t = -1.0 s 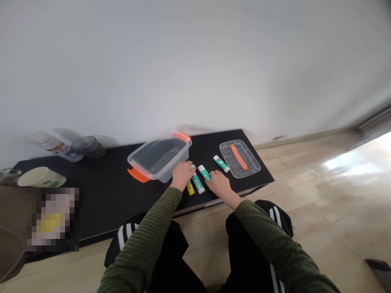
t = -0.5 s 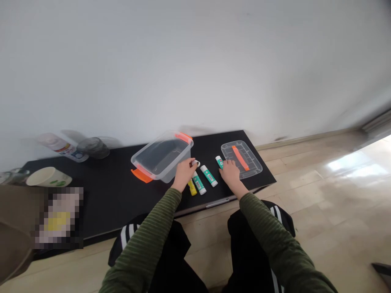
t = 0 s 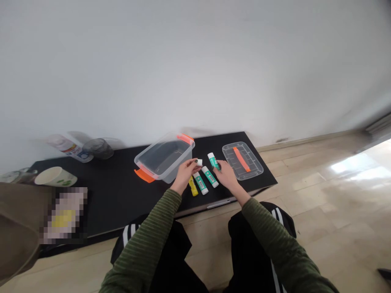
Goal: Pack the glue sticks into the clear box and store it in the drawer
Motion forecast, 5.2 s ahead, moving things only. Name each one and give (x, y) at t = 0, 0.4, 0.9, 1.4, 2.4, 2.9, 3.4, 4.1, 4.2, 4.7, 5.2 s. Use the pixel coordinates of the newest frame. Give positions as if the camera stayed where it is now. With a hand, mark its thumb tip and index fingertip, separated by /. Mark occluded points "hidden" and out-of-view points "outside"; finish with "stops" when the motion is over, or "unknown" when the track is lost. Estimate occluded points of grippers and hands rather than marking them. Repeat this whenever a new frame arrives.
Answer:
clear plastic box with orange latches: (165, 160) (165, 160) (165, 160) (165, 160) (167, 168) (168, 171) (169, 175) stops
green and white glue stick: (214, 163) (210, 168) (212, 171) (207, 176) (149, 170) (148, 197) (144, 200) stops
green and white glue stick: (210, 177) (210, 177) (210, 177) (210, 177) (210, 177) (210, 177) (210, 177) (210, 163) (193, 158) (157, 188) (154, 185)
small white glue cap: (200, 162) (199, 162) (203, 167) (200, 170) hidden hidden hidden hidden hidden hidden hidden
left hand: (199, 161)/(198, 160) (198, 161)/(199, 161) (201, 165)/(203, 163) (199, 170)/(201, 165) (141, 177)/(137, 173) unknown
right hand: (215, 168)/(215, 163) (214, 176)/(211, 167) (216, 177)/(212, 168) (210, 183)/(208, 175) (158, 177)/(161, 172) (160, 201)/(158, 195) (206, 168)/(206, 164) (210, 169)/(213, 169) (196, 168)/(199, 165) (162, 191)/(165, 185) (158, 178)/(160, 178)

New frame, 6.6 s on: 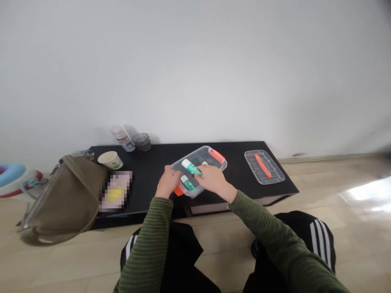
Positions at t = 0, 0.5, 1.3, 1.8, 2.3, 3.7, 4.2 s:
clear plastic box with orange latches: (199, 170) (200, 171) (199, 170) (208, 169) (220, 168) (221, 167) (224, 168)
clear lid with orange handle: (264, 167) (264, 167) (264, 167) (264, 167) (264, 167) (273, 157) (248, 159)
green and white glue stick: (192, 168) (193, 176) (234, 170) stops
yellow glue stick: (222, 181) (222, 181) (224, 180) (243, 163) (217, 168) (220, 173) (220, 173)
left hand: (178, 172)/(174, 170) (179, 172)/(175, 170) (179, 172)/(175, 169) (187, 169)/(184, 166) (201, 165)/(199, 162) (200, 161)/(196, 162) (206, 159)/(203, 157)
right hand: (197, 175)/(198, 173) (191, 180)/(196, 179) (224, 184)/(226, 182) (238, 171)/(239, 166) (218, 173)/(220, 172) (284, 168)/(284, 167) (270, 156)/(268, 154)

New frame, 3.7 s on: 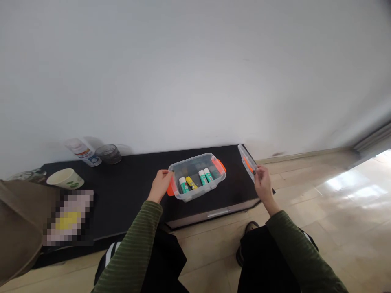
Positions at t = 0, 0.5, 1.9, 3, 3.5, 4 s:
clear plastic box with orange latches: (197, 176) (199, 177) (199, 180) (200, 180) (200, 180) (197, 193)
clear lid with orange handle: (247, 162) (226, 165) (200, 173) (199, 173) (200, 174) (197, 186)
left hand: (173, 172)/(170, 173) (177, 170)/(177, 167) (181, 176)/(182, 174) unknown
right hand: (257, 172)/(257, 171) (246, 160)/(244, 159) (222, 165)/(220, 169) (225, 170)/(224, 163) (215, 221)/(215, 221) (217, 218)/(222, 221)

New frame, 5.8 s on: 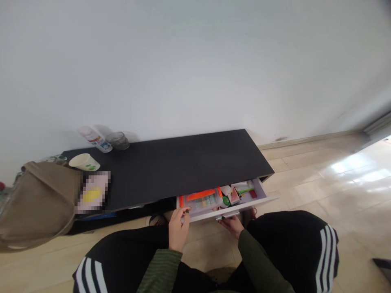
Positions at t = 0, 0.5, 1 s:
pale drawer with metal handle: (229, 214) (221, 192) (219, 194)
left hand: (188, 214)/(192, 210) (196, 225)/(201, 226) (178, 198)/(185, 180)
right hand: (221, 218)/(224, 216) (210, 199)/(215, 199) (241, 182)/(238, 158)

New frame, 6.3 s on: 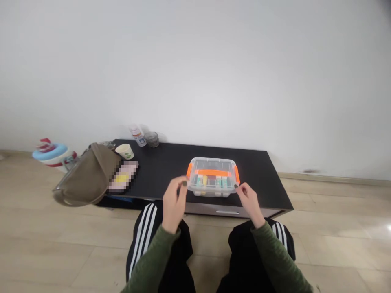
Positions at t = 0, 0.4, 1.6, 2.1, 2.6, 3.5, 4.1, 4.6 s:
clear lid with orange handle: (213, 173) (212, 172) (215, 173) (215, 174) (215, 174) (264, 160) (256, 167) (256, 177)
left hand: (187, 187)/(189, 182) (194, 170)/(190, 166) (192, 175)/(191, 179) (196, 177)/(194, 178) stops
right hand: (235, 187)/(240, 195) (236, 176)/(234, 172) (246, 177)/(243, 170) (238, 182)/(238, 169) (240, 183)/(239, 169) (272, 178)/(271, 173) (267, 184)/(265, 178) (270, 196)/(266, 192)

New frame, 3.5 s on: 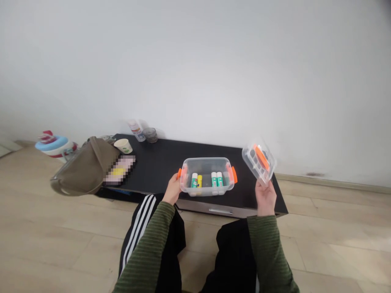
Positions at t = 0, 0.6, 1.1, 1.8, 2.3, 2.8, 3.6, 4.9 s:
clear plastic box with orange latches: (207, 177) (204, 175) (202, 174) (202, 174) (202, 173) (201, 173) (199, 163) (197, 157)
clear lid with orange handle: (260, 160) (251, 167) (251, 177) stops
green and white glue stick: (220, 181) (220, 181) (220, 181) (220, 181) (210, 177) (203, 175) (218, 150) (228, 178)
green and white glue stick: (214, 181) (214, 181) (214, 181) (214, 181) (214, 181) (196, 180) (203, 156) (223, 179)
right hand: (267, 180)/(266, 175) (260, 185)/(259, 180) (265, 198)/(260, 194) (256, 192)/(252, 186) (209, 171)/(209, 170) (205, 185)/(206, 178) (216, 165)/(220, 145) (231, 193)/(233, 174)

